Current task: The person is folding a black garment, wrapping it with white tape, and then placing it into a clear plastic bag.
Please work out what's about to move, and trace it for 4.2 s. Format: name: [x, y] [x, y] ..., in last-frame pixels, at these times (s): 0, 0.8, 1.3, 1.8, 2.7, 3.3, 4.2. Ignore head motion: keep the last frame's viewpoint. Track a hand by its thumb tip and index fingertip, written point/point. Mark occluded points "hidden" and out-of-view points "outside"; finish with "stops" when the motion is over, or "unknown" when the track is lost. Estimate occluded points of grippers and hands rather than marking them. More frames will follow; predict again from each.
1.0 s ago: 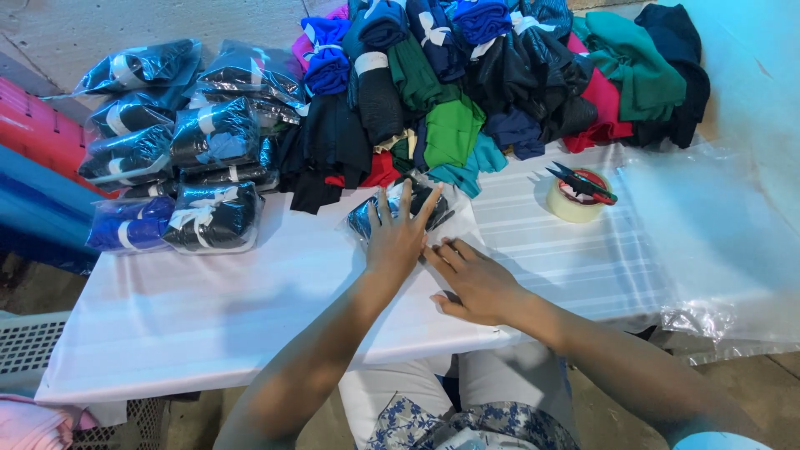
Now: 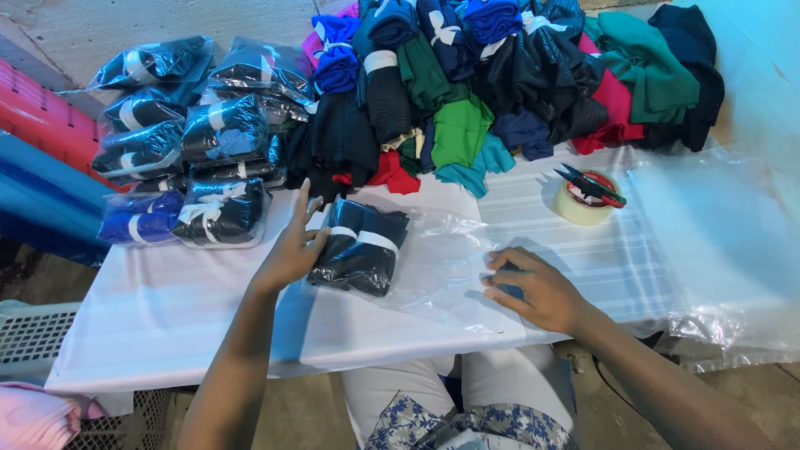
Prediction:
clear plastic bag with taped black garment: [369, 250] [365, 263] [387, 306] [410, 320] [449, 313] stops
left hand: [326, 230]/[305, 178] [410, 251]/[440, 199] [396, 256]/[382, 178] [402, 280]/[390, 197] [434, 268]/[414, 219] [423, 256]/[416, 206] [445, 243]/[430, 183]
right hand: [487, 293]/[490, 290] [482, 271]/[497, 244] [450, 293]/[432, 280] [432, 270]/[417, 271] [451, 223]/[439, 226] [455, 253]/[441, 246] [462, 228]/[456, 224]

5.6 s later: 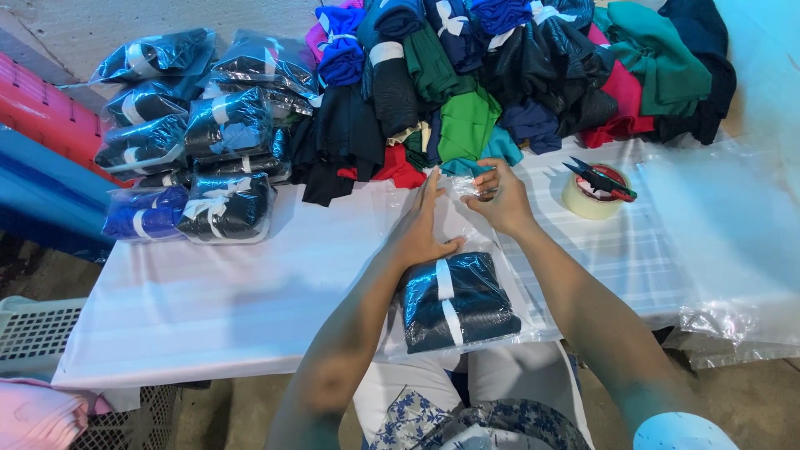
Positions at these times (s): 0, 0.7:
left hand: [467, 236]/[438, 164] [449, 227]/[419, 162]
right hand: [468, 201]/[480, 166] [467, 213]/[454, 200]

